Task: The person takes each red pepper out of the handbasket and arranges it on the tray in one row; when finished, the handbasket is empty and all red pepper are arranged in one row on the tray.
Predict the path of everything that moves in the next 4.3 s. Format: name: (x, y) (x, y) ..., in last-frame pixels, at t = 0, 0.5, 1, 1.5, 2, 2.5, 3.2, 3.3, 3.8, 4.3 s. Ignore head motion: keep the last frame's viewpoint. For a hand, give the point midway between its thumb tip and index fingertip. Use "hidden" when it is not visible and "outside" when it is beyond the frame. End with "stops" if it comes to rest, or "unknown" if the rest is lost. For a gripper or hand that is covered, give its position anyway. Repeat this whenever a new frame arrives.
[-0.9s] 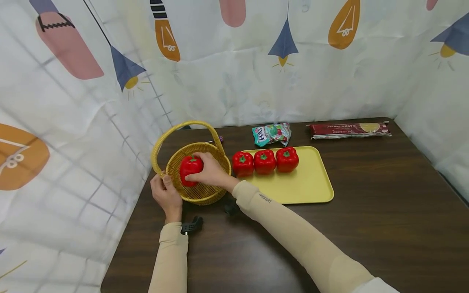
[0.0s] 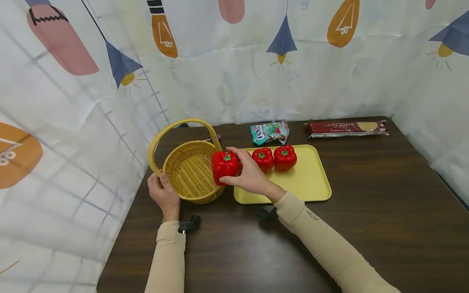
red bell pepper: (225, 167) (260, 163) (289, 156) (313, 154) (317, 156) (313, 158) (309, 156) stops
right hand: (216, 163) (253, 158) (287, 152) (311, 150) (315, 152) (310, 156) (309, 155) (309, 155) (313, 154) (330, 150)

